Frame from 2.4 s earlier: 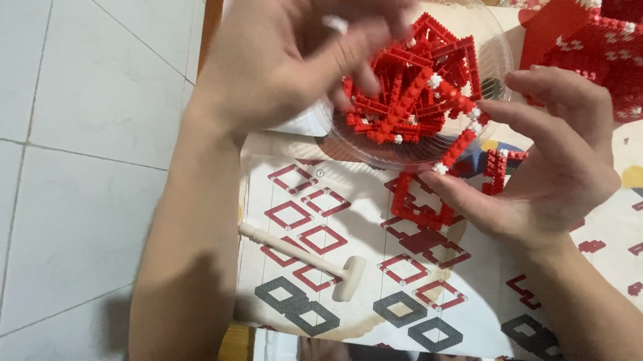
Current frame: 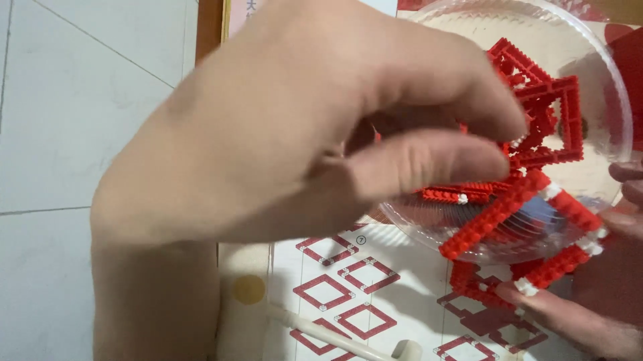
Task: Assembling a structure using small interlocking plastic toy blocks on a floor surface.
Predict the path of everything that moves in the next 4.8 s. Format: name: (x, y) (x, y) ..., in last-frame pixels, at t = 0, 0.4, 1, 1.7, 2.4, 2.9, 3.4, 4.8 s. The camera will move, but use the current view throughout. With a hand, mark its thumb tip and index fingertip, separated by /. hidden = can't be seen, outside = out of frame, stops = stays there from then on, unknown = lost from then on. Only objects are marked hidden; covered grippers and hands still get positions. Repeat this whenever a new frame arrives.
red and white U-shaped block frame: hidden (535, 234) (635, 288) outside outside outside outside hidden
left hand: (380, 168)/(398, 150) (441, 213)/(487, 191) (618, 325)/outside (352, 136)/(370, 161) (361, 119)/(368, 149) (379, 150)/(372, 183) outside unknown

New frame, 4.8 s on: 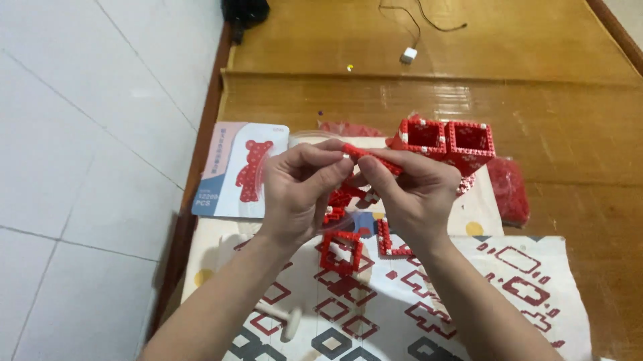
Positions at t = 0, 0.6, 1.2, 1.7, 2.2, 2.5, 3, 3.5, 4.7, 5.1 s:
red and white U-shaped block frame: (370, 167) (362, 157) (364, 161) (364, 160) (363, 156) (362, 158) (362, 160) (358, 166) (372, 191) (369, 191)
tiny white block: (346, 156) hidden hidden hidden hidden (339, 154) (341, 157) hidden (345, 189) (342, 187)
left hand: (344, 167)/(340, 158) (341, 158)/(332, 142) (345, 161)/(337, 147) (347, 162)/(340, 156) (343, 156)/(339, 144) (343, 162)/(337, 149) (342, 166)/(335, 156) (337, 166)/(328, 155) (348, 202)/(336, 189) (341, 198)/(335, 180)
right hand: (365, 161)/(362, 149) (355, 154)/(351, 142) (356, 156)/(352, 146) (357, 158)/(353, 146) (360, 152)/(350, 144) (363, 154)/(351, 148) (363, 158)/(353, 151) (356, 164)/(351, 152) (376, 191)/(360, 178) (372, 192)/(355, 177)

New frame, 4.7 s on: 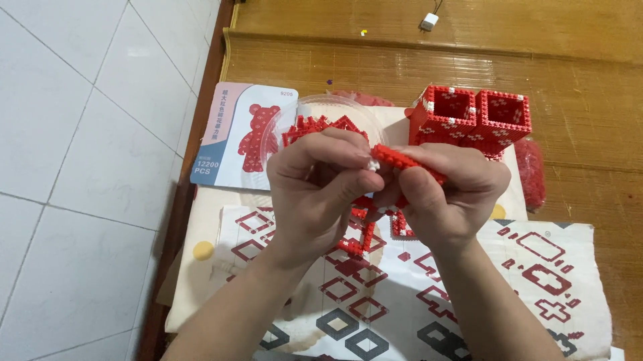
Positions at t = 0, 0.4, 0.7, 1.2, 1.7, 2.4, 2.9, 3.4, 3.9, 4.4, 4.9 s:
red and white U-shaped block frame: (402, 168) (398, 168) (397, 166) (400, 157) (399, 159) (401, 159) (401, 159) (401, 155) (398, 154) (398, 154) (419, 173)
tiny white block: (373, 164) (369, 161) (366, 158) (370, 149) (370, 149) (371, 150) (370, 152) (370, 147) (369, 145) (369, 147) (389, 176)
left hand: (375, 180)/(360, 163) (368, 175)/(360, 152) (368, 170)/(359, 152) (367, 160)/(360, 143) (368, 158)/(360, 144) (373, 159)/(373, 129) (374, 159)/(375, 134) (373, 153)/(377, 130) (373, 152)/(376, 128) (375, 155)/(380, 127) (387, 185)/(394, 145)
right hand: (408, 169)/(386, 152) (403, 169)/(381, 151) (402, 168)/(384, 148) (402, 157)/(388, 137) (401, 159)/(384, 139) (402, 159)/(385, 139) (404, 161)/(385, 143) (403, 155)/(384, 140) (398, 152)/(387, 136) (401, 152)/(386, 139) (425, 171)/(408, 158)

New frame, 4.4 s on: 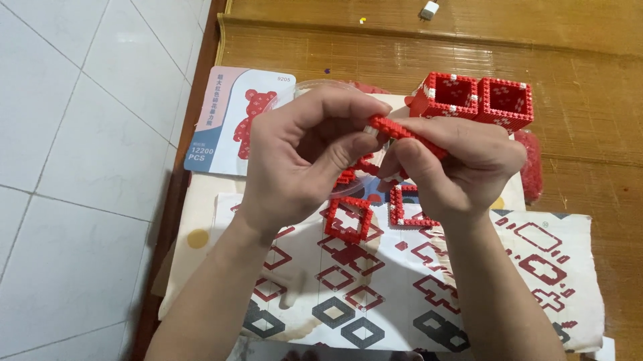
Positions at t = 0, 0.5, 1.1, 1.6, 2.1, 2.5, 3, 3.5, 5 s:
red and white U-shaped block frame: (400, 138) (421, 158) (447, 177) (439, 171) (438, 165) (426, 151) (424, 150) (418, 151) (339, 150)
tiny white block: (370, 130) (391, 159) (407, 174) (404, 168) (399, 158) (386, 138) (387, 139) hidden hidden
left hand: (376, 138)/(382, 109) (389, 168)/(396, 127) (414, 192)/(408, 129) (407, 182)/(405, 133) (404, 171)/(406, 130) (391, 144)/(402, 119) (389, 145)/(400, 117) (389, 146)/(397, 123) (315, 138)/(318, 143)
right hand: (403, 136)/(388, 123) (428, 156)/(410, 142) (467, 176)/(433, 159) (456, 176)/(426, 153) (446, 169)/(427, 143) (427, 150)/(414, 133) (428, 149)/(414, 133) (422, 147)/(410, 133) (354, 163)/(360, 141)

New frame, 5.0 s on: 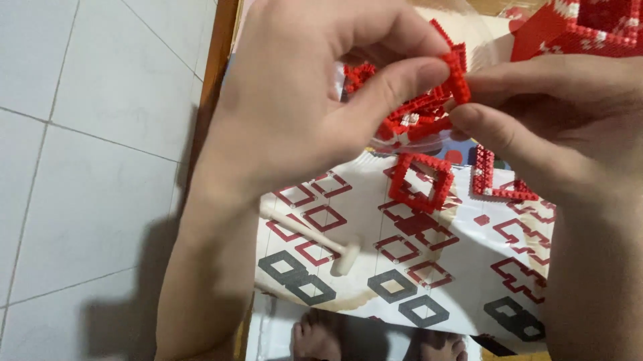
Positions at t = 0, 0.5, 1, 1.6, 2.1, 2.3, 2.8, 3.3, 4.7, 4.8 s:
red and white U-shaped block frame: (452, 90) (460, 88) (470, 70) (440, 87) (485, 79) (478, 74) (441, 78) (434, 80) stops
tiny white block: hidden hidden (490, 5) (400, 83) (477, 14) (459, 33) (426, 73) (396, 107) (394, 122) (395, 123)
left hand: (443, 64)/(443, 73) (449, 56)/(455, 37) outside (399, 92)/(414, 53) (427, 94)/(424, 77) (413, 81)/(417, 65) (403, 95)/(412, 55) (393, 121)/(430, 27) (399, 152)/(421, 43) (400, 152)/(425, 44)
right hand: (454, 111)/(468, 79) (458, 112)/(473, 76) (497, 59)/(506, 23) (464, 80)/(492, 41) (416, 81)/outside (439, 100)/(502, 12) (471, 83)/outside (477, 84)/(457, 44) (435, 124)/(469, 50) (433, 126)/(474, 54)

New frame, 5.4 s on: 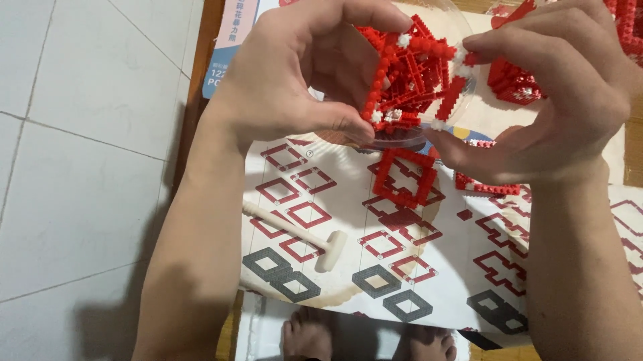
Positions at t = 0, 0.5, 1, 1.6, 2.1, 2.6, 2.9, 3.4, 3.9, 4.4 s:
red and white U-shaped block frame: (417, 74) (447, 59) (483, 43) (529, 23) (545, 76) (524, 47) (496, 63) (489, 66) (496, 64) (534, 27)
left hand: (385, 141)/(402, 34) (395, 102)/(398, 10) (311, 85)/(308, 80) (354, 51)/(370, 47) (440, 74)/(441, 37) (376, 92)/(383, 98) (391, 96)/(390, 120) (373, 80)/(366, 103) (390, 84)/(378, 95) (366, 76)/(371, 96)
right hand: (417, 121)/(475, 51) (511, 28)/(491, 61) outside outside (493, 38)/(488, 35) (492, 21)/outside (460, 67)/(471, 26) (468, 70)/(472, 35) (480, 47)/(473, 34) (508, 3)/outside

